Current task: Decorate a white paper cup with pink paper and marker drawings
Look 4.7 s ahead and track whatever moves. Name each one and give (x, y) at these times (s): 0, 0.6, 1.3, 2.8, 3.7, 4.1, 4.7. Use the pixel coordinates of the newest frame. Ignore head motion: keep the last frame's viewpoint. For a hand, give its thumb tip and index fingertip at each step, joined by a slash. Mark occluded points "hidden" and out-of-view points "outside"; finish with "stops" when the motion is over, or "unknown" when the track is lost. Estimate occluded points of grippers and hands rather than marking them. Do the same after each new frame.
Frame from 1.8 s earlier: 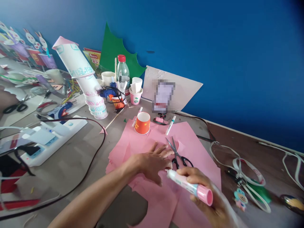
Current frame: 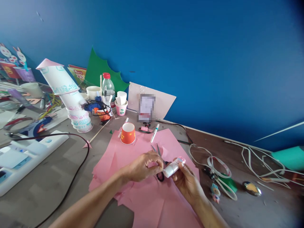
pink and white glue stick: (173, 167) (174, 167) (177, 165) (179, 165) (178, 167) (181, 165) (182, 155)
left hand: (162, 167)/(162, 172) (165, 170)/(163, 169) (161, 168)/(161, 174) (156, 188)/(161, 185) (159, 187)/(159, 194) (155, 180)/(157, 183) (152, 179)/(150, 181)
right hand: (179, 162)/(175, 162) (180, 161)/(175, 160) (183, 161)/(178, 160) (184, 162)/(180, 159) (184, 162)/(179, 159) (188, 161)/(185, 157) (186, 160)/(186, 156)

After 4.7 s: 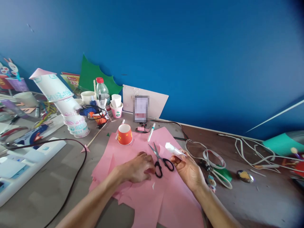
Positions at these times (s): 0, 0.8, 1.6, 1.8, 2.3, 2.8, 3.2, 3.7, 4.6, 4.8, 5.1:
pink and white glue stick: (175, 150) (189, 141) (195, 131) (193, 127) (188, 129) stops
left hand: (151, 177)/(149, 179) (149, 179)/(152, 179) (151, 151)/(146, 150) (149, 149)/(146, 147) (149, 149)/(150, 145) (151, 151)/(152, 147) (152, 151)/(152, 147) (152, 151)/(152, 148) (154, 150)/(153, 152) (153, 149)/(152, 152) (155, 151)/(153, 155)
right hand: (181, 155)/(181, 152) (196, 148)/(195, 153) (189, 134)/(190, 135) (188, 130)/(190, 130) (186, 132)/(190, 130) (163, 148)/(157, 144) (159, 154)/(152, 147) (162, 153)/(155, 148) (159, 151)/(159, 156) (159, 152)/(158, 156) (158, 156)/(153, 156)

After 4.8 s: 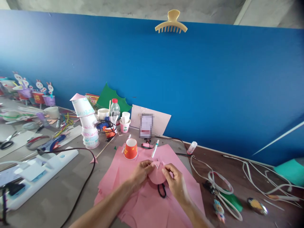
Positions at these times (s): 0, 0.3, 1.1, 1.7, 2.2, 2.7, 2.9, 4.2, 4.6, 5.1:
round pink paper cone: (157, 174) (157, 177) (158, 182) (158, 182) (159, 181) (159, 181) (160, 180) (159, 176) (161, 173) (164, 168)
left hand: (158, 164)/(156, 168) (160, 166)/(157, 171) (159, 175)/(160, 175) (156, 171)/(158, 178) (156, 172)/(155, 179) (157, 172)/(159, 179) (160, 173)/(161, 177) (155, 168)/(160, 168) (156, 171)/(164, 164) (157, 163)/(161, 170)
right hand: (163, 168)/(162, 172) (162, 172)/(158, 172) (162, 171)/(157, 164) (162, 172)/(160, 176) (161, 171)/(163, 179) (160, 172)/(162, 180) (163, 171)/(164, 178) (168, 170)/(158, 165) (164, 172)/(161, 164) (167, 167)/(168, 163)

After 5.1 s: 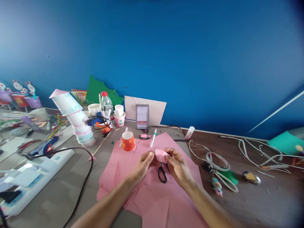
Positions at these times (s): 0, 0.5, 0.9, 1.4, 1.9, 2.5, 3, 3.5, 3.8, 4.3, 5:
round pink paper cone: (162, 156) (159, 159) (161, 160) (162, 159) (161, 158) (161, 161) (160, 162) (159, 164) (160, 162) stops
left hand: (154, 153)/(159, 158) (159, 157)/(159, 158) (161, 159)/(159, 163) (153, 151)/(158, 159) unknown
right hand: (165, 155)/(166, 151) (166, 153)/(162, 150) (164, 155)/(163, 149) (165, 153)/(164, 148) (165, 154)/(164, 149) (162, 158)/(161, 149) (161, 158)/(160, 151) (160, 159)/(159, 151) (161, 158)/(162, 150) stops

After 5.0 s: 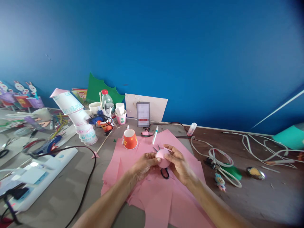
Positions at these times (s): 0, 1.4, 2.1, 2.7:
round pink paper cone: (163, 158) (162, 153) (163, 155) (169, 154)
right hand: (164, 153)/(165, 146) (170, 147)/(168, 145) (160, 160)/(162, 146) (165, 151)/(168, 144)

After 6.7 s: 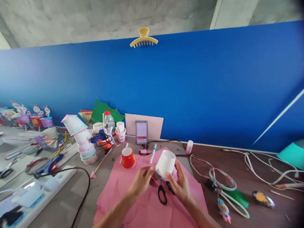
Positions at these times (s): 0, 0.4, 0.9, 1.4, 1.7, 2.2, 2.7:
plain white paper cup: (165, 163) (152, 171) (157, 178) (142, 167) (142, 166) (150, 173) (146, 175)
white marker with teal band: (153, 154) (153, 154) (153, 154) (153, 154) (158, 153) (167, 152) (161, 161)
left hand: (156, 166)/(156, 176) (155, 174)/(157, 169) (163, 191)/(160, 174) (149, 170)/(148, 162) (148, 167)/(146, 159) (154, 179)/(150, 160) (150, 176)/(149, 167)
right hand: (167, 171)/(169, 158) (161, 178)/(160, 167) (170, 169)/(169, 163) (158, 156)/(152, 157) (153, 157)/(150, 158) (171, 145)/(171, 148) (167, 153)/(165, 156)

